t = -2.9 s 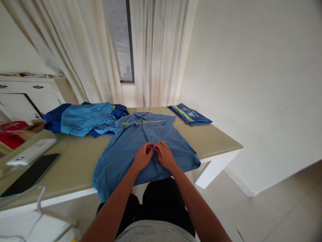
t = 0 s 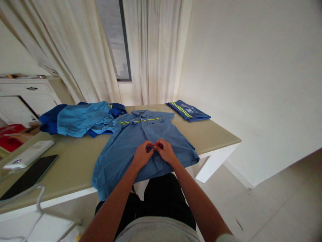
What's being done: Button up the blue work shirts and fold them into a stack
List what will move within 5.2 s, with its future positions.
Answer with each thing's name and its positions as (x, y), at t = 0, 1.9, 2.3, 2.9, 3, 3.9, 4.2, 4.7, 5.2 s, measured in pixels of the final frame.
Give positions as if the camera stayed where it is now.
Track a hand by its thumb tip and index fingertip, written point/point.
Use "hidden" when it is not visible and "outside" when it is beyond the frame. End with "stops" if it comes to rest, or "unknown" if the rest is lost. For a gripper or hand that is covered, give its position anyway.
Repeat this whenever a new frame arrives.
left hand: (154, 148)/(153, 146) (116, 139)/(114, 137) unknown
right hand: (155, 147)/(155, 146) (176, 143)/(177, 142) (139, 134)/(138, 127) (134, 132)/(133, 131) (133, 132)/(132, 132) (133, 129)/(132, 130) (131, 133)/(131, 134) (138, 119)/(136, 123) (137, 127)/(135, 123)

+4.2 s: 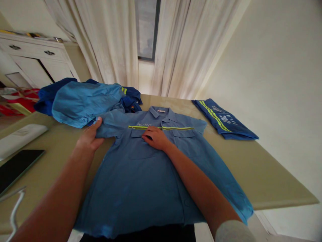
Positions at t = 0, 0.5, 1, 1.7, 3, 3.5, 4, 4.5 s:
gray-blue work shirt with yellow chest stripe: (156, 160) (160, 158) (158, 159) (159, 160) (162, 157) stops
left hand: (103, 119)/(102, 117) (139, 141)/(147, 130) (120, 138)/(122, 128) (119, 139)/(121, 138) (143, 128)/(139, 120) stops
right hand: (143, 137)/(142, 138) (155, 119)/(151, 123) (151, 129)/(150, 123) (151, 126)/(153, 120) unknown

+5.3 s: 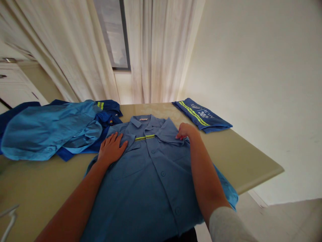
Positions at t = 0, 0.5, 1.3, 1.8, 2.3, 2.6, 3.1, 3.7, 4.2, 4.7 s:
left hand: (126, 141)/(121, 134) (126, 141)/(122, 134) (126, 141)/(121, 134) (126, 141)/(122, 134) (134, 140)/(128, 134) (134, 120)/(132, 118) (138, 131)/(140, 129) (148, 120)/(151, 119) (134, 129)/(140, 125) (144, 126)/(144, 125)

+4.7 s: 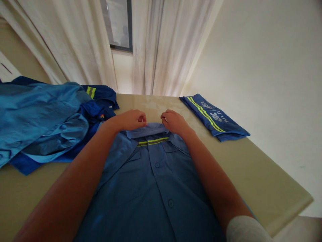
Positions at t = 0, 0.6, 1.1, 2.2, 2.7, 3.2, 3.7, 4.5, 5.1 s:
gray-blue work shirt with yellow chest stripe: (152, 180) (152, 180) (149, 190) (152, 236) outside outside outside (141, 179) outside
left hand: (146, 127)/(145, 125) (143, 124)/(145, 116) (116, 169)/(113, 150) unknown
right hand: (162, 120)/(160, 120) (147, 130)/(152, 117) (182, 154)/(183, 139) outside outside outside outside (221, 179)/(220, 170) (256, 230)/(248, 212)

